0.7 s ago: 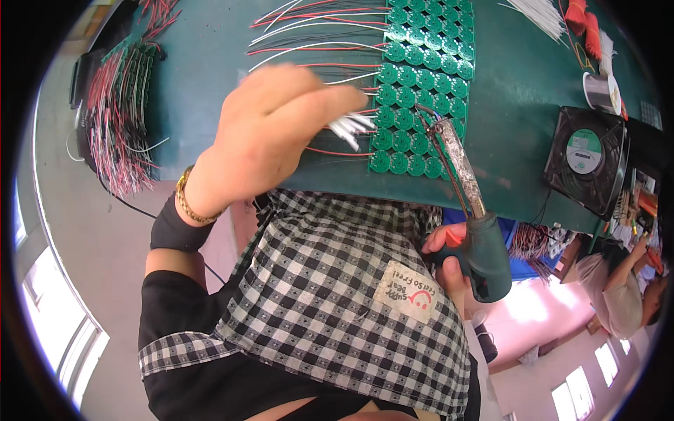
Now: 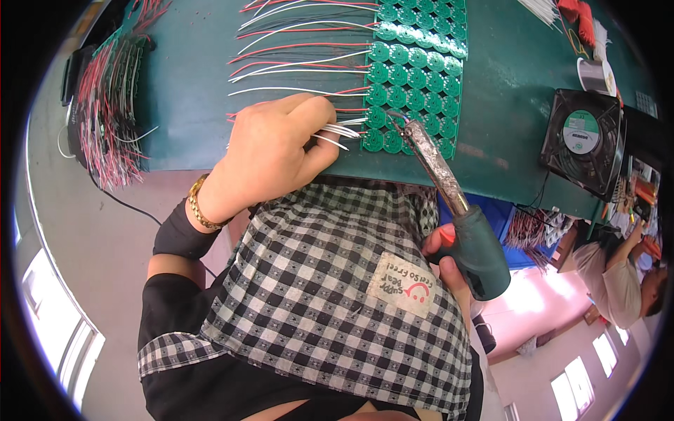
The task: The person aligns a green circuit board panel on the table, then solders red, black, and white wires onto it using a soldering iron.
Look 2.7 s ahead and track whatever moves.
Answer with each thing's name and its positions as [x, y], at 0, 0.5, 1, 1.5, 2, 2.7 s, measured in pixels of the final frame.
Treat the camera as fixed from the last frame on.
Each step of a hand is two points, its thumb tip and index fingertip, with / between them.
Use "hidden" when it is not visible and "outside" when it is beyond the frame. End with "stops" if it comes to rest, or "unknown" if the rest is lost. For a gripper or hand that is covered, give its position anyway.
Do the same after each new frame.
soldering iron with dark green handle: [459, 208] [447, 207] [466, 212] [462, 213] [451, 218] [441, 223]
right hand: [439, 258]/[436, 244] [427, 262]/[432, 244] [433, 263]/[438, 236] [430, 262]/[440, 229] [427, 273]/[431, 252] [425, 260]/[431, 247]

